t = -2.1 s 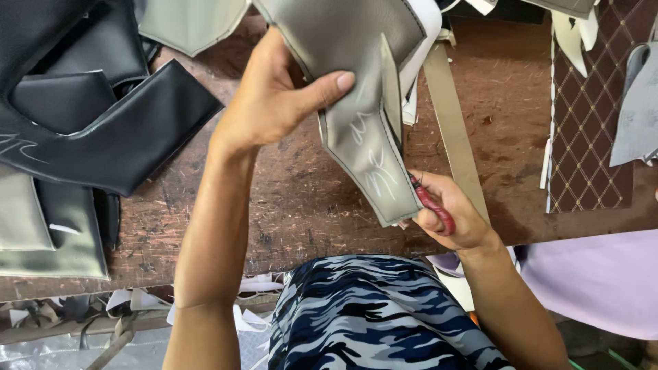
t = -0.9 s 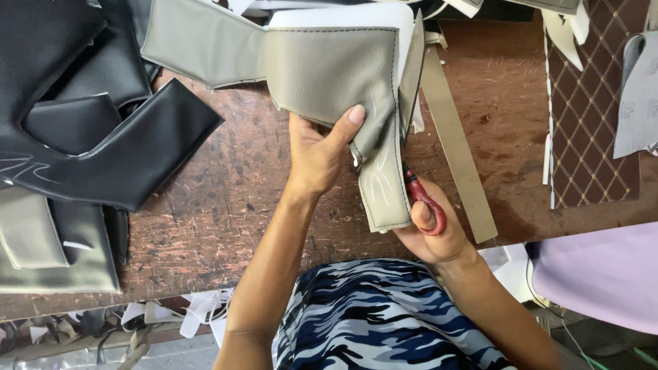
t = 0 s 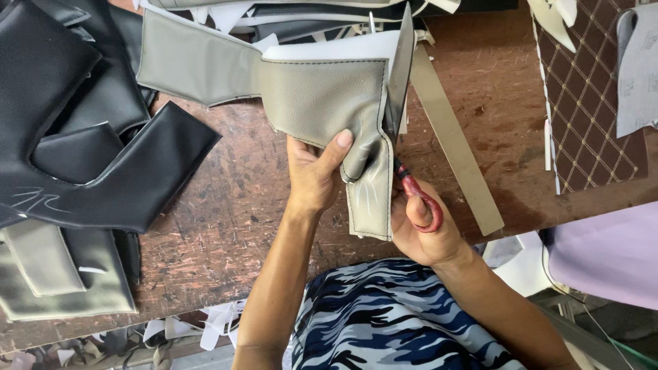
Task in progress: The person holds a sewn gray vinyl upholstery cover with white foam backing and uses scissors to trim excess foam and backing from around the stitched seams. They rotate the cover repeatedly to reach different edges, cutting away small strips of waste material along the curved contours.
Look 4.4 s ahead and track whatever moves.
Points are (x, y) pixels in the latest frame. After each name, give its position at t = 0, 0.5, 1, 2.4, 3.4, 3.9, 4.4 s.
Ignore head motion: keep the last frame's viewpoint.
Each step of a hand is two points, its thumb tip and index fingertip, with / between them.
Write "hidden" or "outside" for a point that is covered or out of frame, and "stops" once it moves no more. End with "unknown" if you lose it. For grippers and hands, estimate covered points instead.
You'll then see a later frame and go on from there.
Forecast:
red-handled scissors: (396, 146) (394, 145) (388, 149) (387, 201) (388, 226) (379, 224) (373, 214)
gray vinyl cover with chalk marks: (319, 98) (319, 103) (314, 101) (304, 134) (322, 150) (315, 151) (314, 142)
left hand: (346, 136)/(327, 104) (344, 139)/(326, 105) (334, 142)/(328, 107) (319, 165)/(319, 125) (316, 149)/(271, 95) (312, 152)/(268, 98) (323, 167)/(287, 108)
right hand: (420, 200)/(373, 166) (423, 187)/(373, 163) (410, 214)/(367, 190) (422, 249)/(389, 230) (409, 274)/(386, 251) (391, 268)/(376, 247) (400, 260)/(386, 254)

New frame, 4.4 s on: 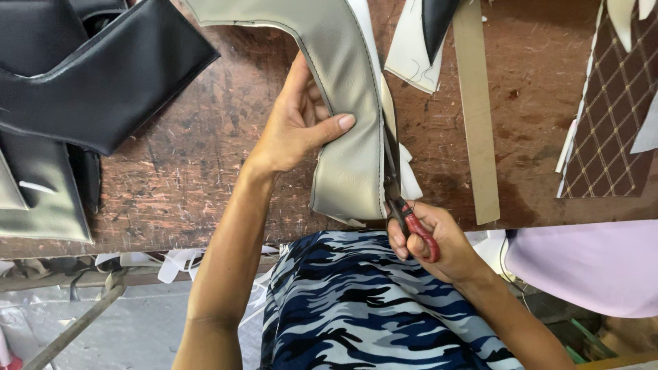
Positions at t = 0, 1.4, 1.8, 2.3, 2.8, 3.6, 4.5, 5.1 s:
red-handled scissors: (393, 187) (358, 177) (353, 170) (349, 164) (347, 152) (347, 147) (368, 129) (456, 95)
gray vinyl cover with chalk marks: (344, 87) (313, 118) (310, 126) (312, 138) (311, 132) (310, 141) (326, 125) outside
left hand: (350, 120)/(320, 34) (318, 123)/(310, 103) (322, 139)/(314, 119) (321, 152)/(318, 133) (313, 113)/(306, 102) (322, 145)/(316, 127) (336, 169)/(331, 139) outside
right hand: (419, 244)/(395, 232) (381, 204)/(361, 206) (374, 201)/(352, 199) (368, 190)/(348, 189) (374, 175)/(343, 181) (368, 171)/(345, 174) (362, 165)/(354, 152) (435, 195)/(411, 126)

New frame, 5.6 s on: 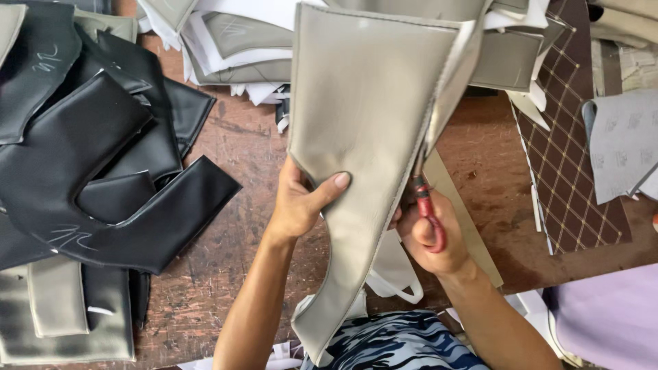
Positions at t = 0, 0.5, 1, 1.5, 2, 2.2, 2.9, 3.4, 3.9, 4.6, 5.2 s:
red-handled scissors: (421, 164) (425, 159) (437, 167) (437, 175) (473, 172) (466, 166) (498, 174) (482, 73) (466, 131) (424, 241) (420, 266)
gray vinyl cover with chalk marks: (365, 144) (363, 155) (79, 189) outside (82, 129) stops
gray vinyl cover with wide white foam border: hidden (401, 29) (401, 29) (401, 29) (401, 29) (401, 29) (401, 29) (401, 29) (379, 69) (325, 177) (347, 166)
bunch of white foam offcuts: (393, 265) (393, 265) (393, 265) (393, 265) (361, 287) (285, 313) (259, 297) hidden hidden hidden hidden
left hand: (342, 177)/(329, 140) (333, 188)/(320, 151) (95, 240)/(5, 202) (203, 90)/(115, 5) (357, 279)/(358, 251) (276, 310)/(272, 290) (381, 171)/(372, 149) (297, 334)/(291, 318) (347, 251)/(351, 235) (300, 205)/(299, 184) (306, 175)/(308, 162)
right hand: (429, 230)/(393, 197) (412, 220)/(399, 199) (432, 233)/(415, 192) (436, 230)/(422, 199) (464, 221)/(453, 194) (456, 215)/(446, 189) (481, 223)/(476, 196) (455, 95)/(466, 88) (423, 173)/(434, 156) (441, 281)/(419, 257) (426, 301)/(410, 277)

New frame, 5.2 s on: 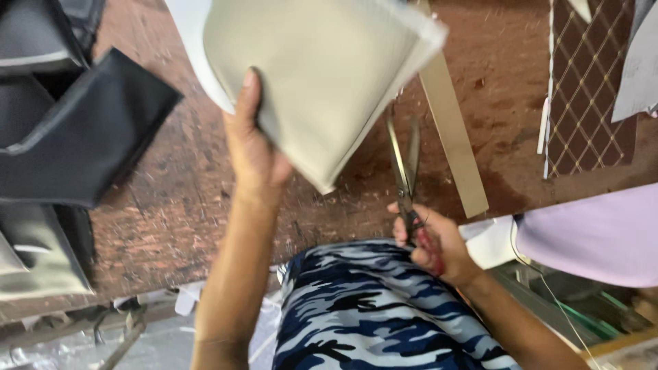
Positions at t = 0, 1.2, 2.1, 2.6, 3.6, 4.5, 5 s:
red-handled scissors: (405, 197) (384, 151) (437, 124) (427, 117) (444, 117) (416, 157) (379, 205)
gray vinyl cover with wide white foam border: (308, 67) outside outside outside outside (320, 59) (281, 125)
left hand: (255, 81)/(260, 59) outside (413, 30)/outside (409, 34)/outside (391, 92)/(386, 66) (313, 156)/(307, 119) (271, 173)/(265, 147)
right hand: (408, 237)/(392, 209) (364, 221)/(362, 174) (447, 211)/(400, 144) (430, 202)/(388, 143) (443, 192)/(406, 167) (430, 220)/(393, 180) (413, 248)/(377, 232)

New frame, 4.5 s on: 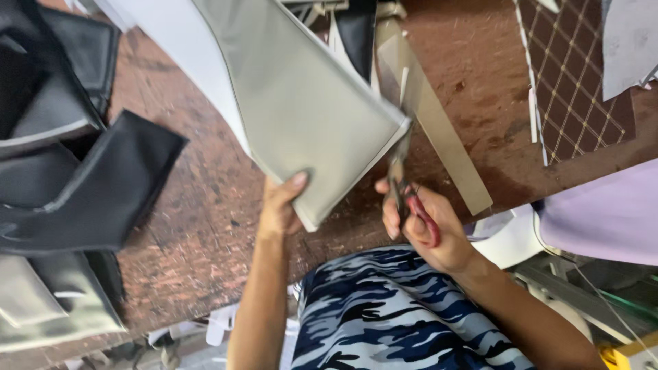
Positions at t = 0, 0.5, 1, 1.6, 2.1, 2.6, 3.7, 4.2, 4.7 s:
red-handled scissors: (397, 166) (375, 215) (367, 213) (351, 204) (330, 202) (367, 203) (422, 215) (423, 216) (411, 218)
gray vinyl cover with wide white foam border: (288, 98) (276, 148) (276, 148) (274, 144) (258, 130) (276, 106) (296, 185) (338, 169) (332, 182)
tapered white foam strip: (403, 84) (403, 84) (403, 84) (403, 84) (400, 88) hidden (153, 322) stops
left hand: (305, 178)/(298, 145) (272, 198)/(265, 175) (272, 197)/(267, 173) (235, 194)/(266, 177) (422, 155)/(428, 120) (266, 267)/(231, 241) (288, 232)/(300, 213) (345, 210)/(323, 187) (336, 220)/(320, 198)
right hand: (416, 223)/(381, 190) (410, 252)/(378, 241) (395, 254)/(373, 240) (379, 244)/(355, 231) (355, 248)/(336, 233) (377, 246)/(361, 223) (447, 253)/(424, 232) (457, 237)/(422, 240) (436, 235)/(406, 234)

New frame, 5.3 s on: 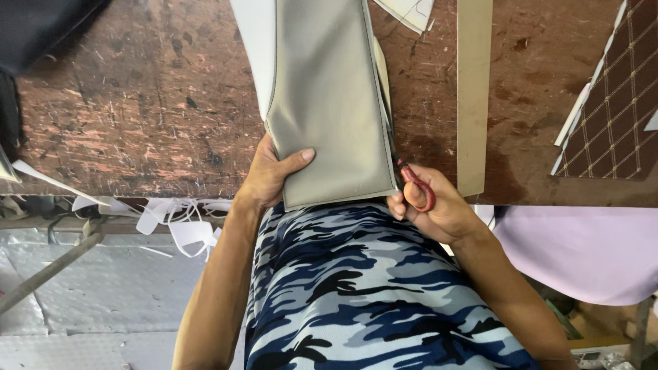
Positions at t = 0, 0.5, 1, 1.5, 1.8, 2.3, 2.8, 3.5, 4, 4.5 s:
red-handled scissors: (398, 159) (389, 125) (383, 98) (374, 80) (371, 85) (361, 55) (353, 3) outside (397, 110) (501, 63)
gray vinyl cover with wide white foam border: (324, 92) (321, 85) (320, 75) (320, 65) (319, 63) (319, 50) (317, 33) (310, 9) outside hidden
left hand: (312, 153)/(307, 126) (309, 158)/(306, 130) (307, 165)/(305, 136) (307, 184)/(308, 157) (305, 190)/(306, 163) (306, 199)/(309, 169) (306, 197)/(311, 170) (304, 183)/(310, 149) outside unknown
right hand: (406, 174)/(399, 184) (408, 153)/(393, 155) (398, 129)/(380, 131) (392, 119)/(368, 119) (368, 124)/(364, 118) (368, 79)/(344, 79) (354, 28)/(344, 41) outside (377, 149)/(363, 91) (510, 216)/(422, 89)

